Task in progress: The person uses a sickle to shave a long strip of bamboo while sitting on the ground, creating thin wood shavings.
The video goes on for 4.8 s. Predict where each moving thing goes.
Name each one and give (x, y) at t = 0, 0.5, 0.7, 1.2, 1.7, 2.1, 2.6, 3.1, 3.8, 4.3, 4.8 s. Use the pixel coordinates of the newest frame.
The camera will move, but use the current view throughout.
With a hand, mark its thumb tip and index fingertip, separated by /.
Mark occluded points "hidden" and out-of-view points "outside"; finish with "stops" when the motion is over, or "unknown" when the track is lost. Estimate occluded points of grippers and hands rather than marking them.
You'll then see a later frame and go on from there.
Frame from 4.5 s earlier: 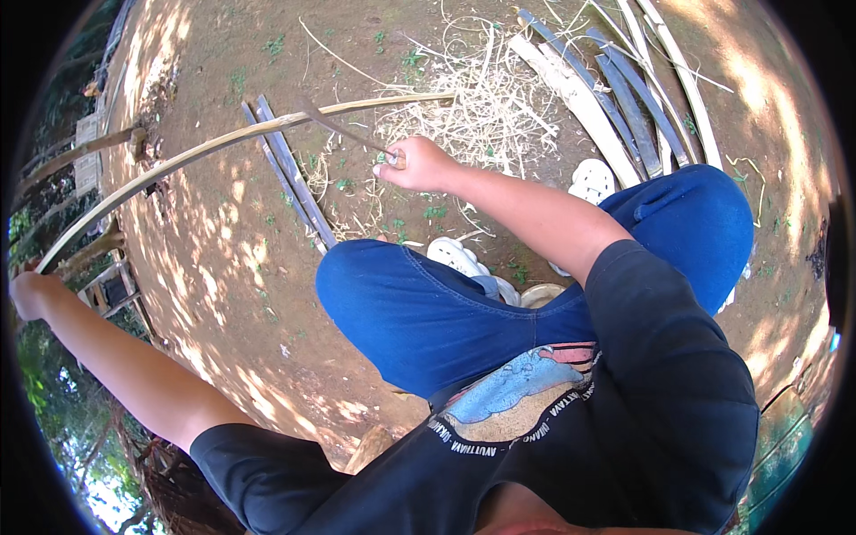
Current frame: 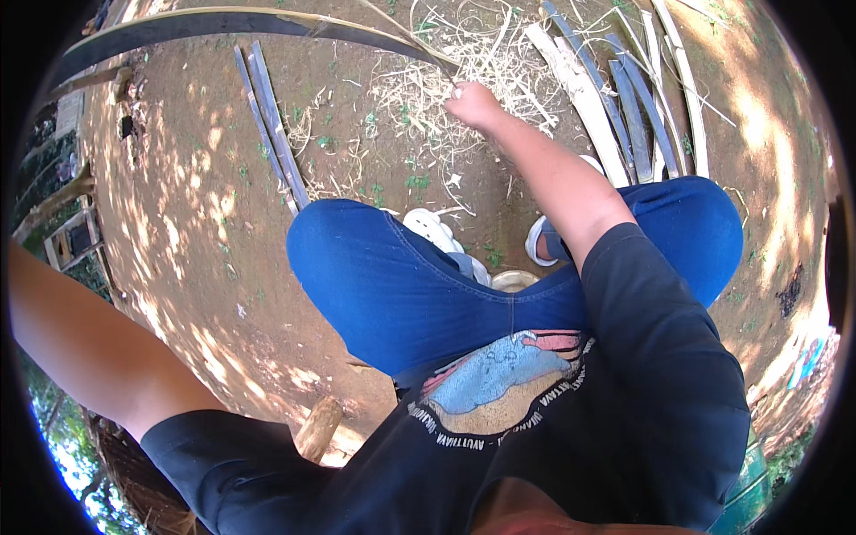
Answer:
long dark-skinned bamboo strip: hidden hidden hidden outside (149, 68) (74, 378) (89, 354) (84, 300) (68, 386) (79, 460) (100, 483)
sickle with wooden handle: (448, 79) (460, 89) (459, 88) (460, 83) (438, 74) (414, 107) (440, 79) (439, 69) (440, 66) (371, 95) (411, 90)
right hand: (448, 103)/(452, 101) (458, 110)/(463, 107) (458, 113)/(462, 110) (455, 114)/(459, 114) (427, 106)/(445, 111) (407, 159)/(435, 149) (446, 123)/(455, 119) (452, 105)/(454, 93) (440, 103)/(453, 107) (364, 135)/(388, 128) (384, 109)/(432, 141)

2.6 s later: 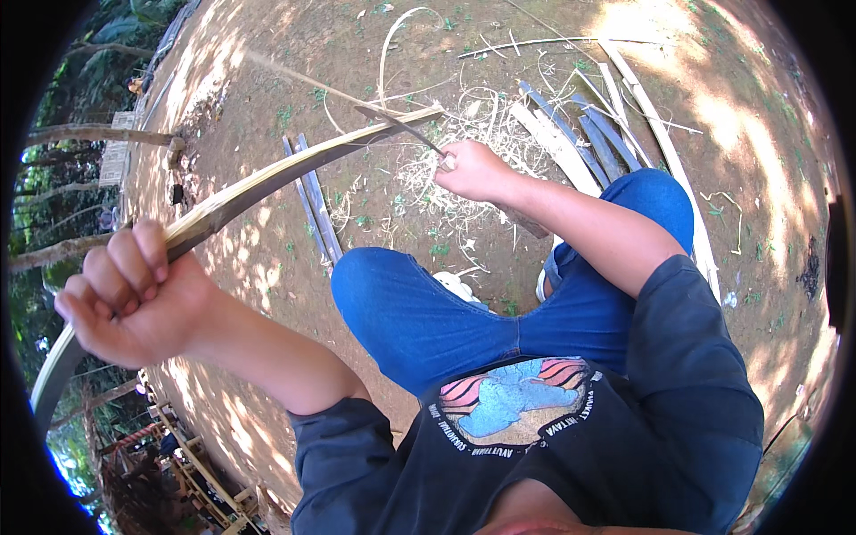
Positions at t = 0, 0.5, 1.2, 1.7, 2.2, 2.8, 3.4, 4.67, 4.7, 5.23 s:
long dark-skinned bamboo strip: (221, 210) (224, 195) (190, 222) (152, 270) (158, 288) (185, 259) (204, 241) (217, 227) stops
sickle with wooden handle: (432, 147) (433, 143) (434, 141) (388, 156) (413, 153) (430, 158) (435, 161) (434, 170) (425, 175) (442, 163)
left hand: (60, 309)/(111, 328) (56, 293)/(105, 316) (72, 282)/(115, 304) (76, 281)/(112, 305) (81, 318)/(120, 328) (86, 297)/(132, 317) (80, 292)/(119, 315) (69, 289)/(105, 318) (70, 289)/(106, 319) (56, 337)/(84, 357)
right hand: (439, 176)/(447, 175) (445, 166)/(447, 160) (437, 167)/(447, 169) (385, 180)/(401, 180) (397, 167)/(431, 188) (419, 169)/(442, 193) (424, 171)/(448, 194) (425, 177)/(444, 203) (416, 182)/(436, 205) (430, 170)/(448, 199)

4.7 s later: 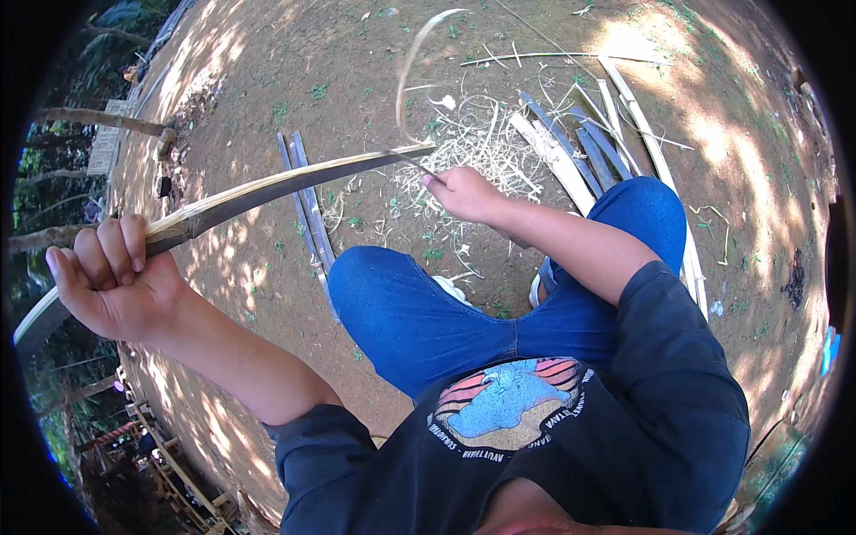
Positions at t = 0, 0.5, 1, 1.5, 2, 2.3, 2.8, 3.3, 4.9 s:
long dark-skinned bamboo strip: (227, 205) (227, 210) (226, 204) (229, 207) (203, 223) (205, 170) (231, 128) (261, 231) (268, 165)
sickle with wooden handle: (432, 175) (449, 164) (460, 159) (458, 157) (437, 171) (442, 171) (425, 199) (376, 221) (379, 226)
left hand: (55, 260)/(92, 300) (35, 316)/(65, 344) (33, 318)/(61, 346) (31, 323)/(61, 348) (36, 316)/(70, 316) (147, 201)/(202, 156) (305, 155)/(304, 130) unknown
right hand: (423, 182)/(441, 206) (437, 170)/(454, 200) (448, 168)/(455, 189) (451, 169)/(462, 187) (429, 178)/(449, 200) (428, 184)/(441, 197) (411, 214)/(412, 212) (395, 255)/(390, 244) (371, 242)/(385, 243)

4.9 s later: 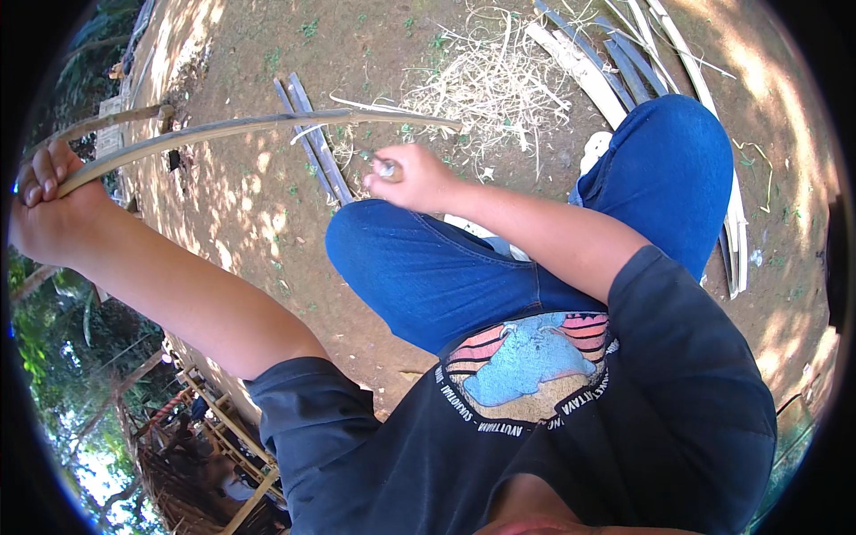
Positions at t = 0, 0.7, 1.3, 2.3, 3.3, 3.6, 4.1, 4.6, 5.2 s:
long dark-skinned bamboo strip: (234, 127) (234, 128) (236, 137) (169, 132) (219, 122) stops
sickle with wooden handle: (380, 163) (423, 141) (382, 161) (432, 102) (419, 135) (304, 160) (439, 134) (420, 125) (389, 153)
right hand: (372, 183)/(389, 180) (422, 172)/(434, 172) (380, 184)/(389, 181) (418, 125)/(428, 128) (412, 162)/(425, 162) (310, 214)/(337, 207) (439, 160)/(450, 163) (407, 108)/(399, 128) (389, 135)/(377, 143)

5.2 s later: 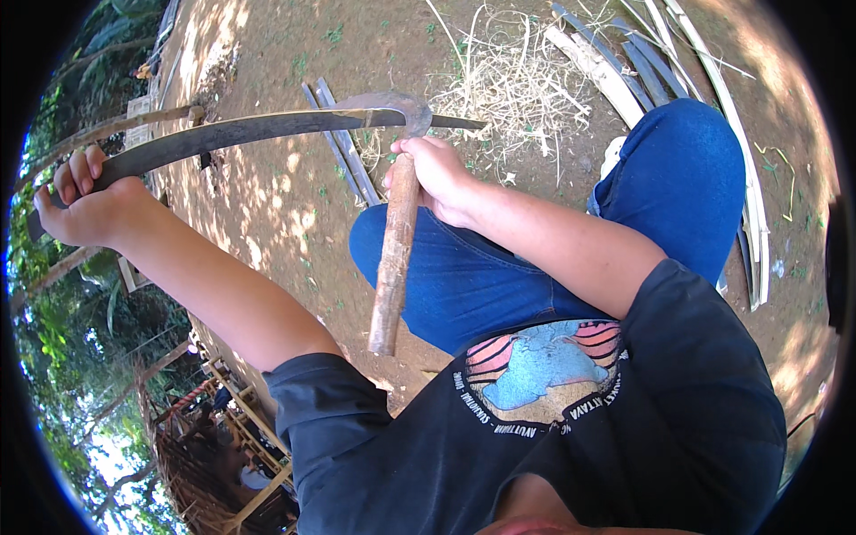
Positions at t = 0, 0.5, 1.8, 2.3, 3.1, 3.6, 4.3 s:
sickle with wooden handle: (408, 160) (383, 173) (376, 182) (392, 177) (382, 178) (373, 180) (387, 166)
left hand: (45, 194)/(65, 197) (40, 221)/(63, 227) (29, 248)/(38, 225) (31, 249)/(41, 224) (29, 255)/(39, 223) (30, 258)/(38, 213) (29, 248)/(39, 191)
right hand: (407, 143)/(396, 150) (385, 155)/(370, 164) (377, 156)/(363, 167) (394, 154)/(379, 162) (384, 155)/(370, 166) (374, 153)/(359, 167) (384, 140)/(371, 155)

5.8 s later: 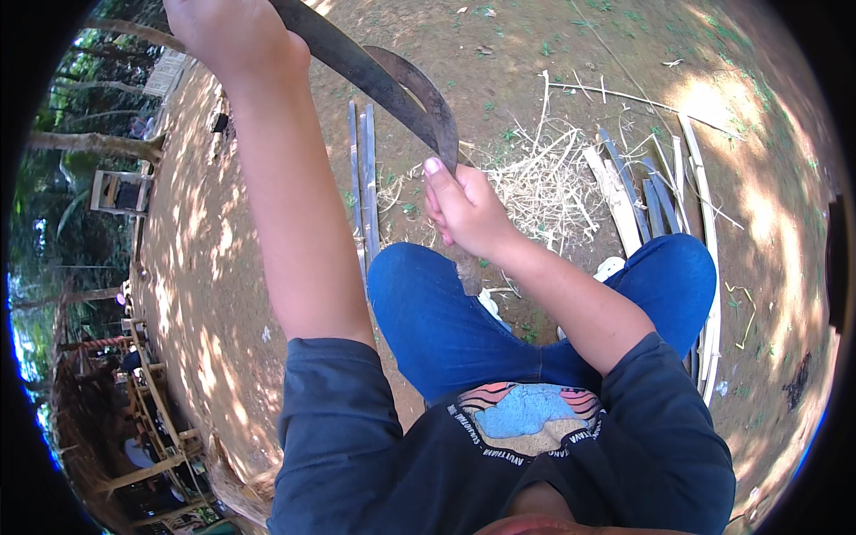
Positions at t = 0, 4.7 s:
long dark-skinned bamboo strip: (358, 70) (345, 96)
sickle with wooden handle: (448, 160) (732, 44)
left hand: outside (147, 12)/outside

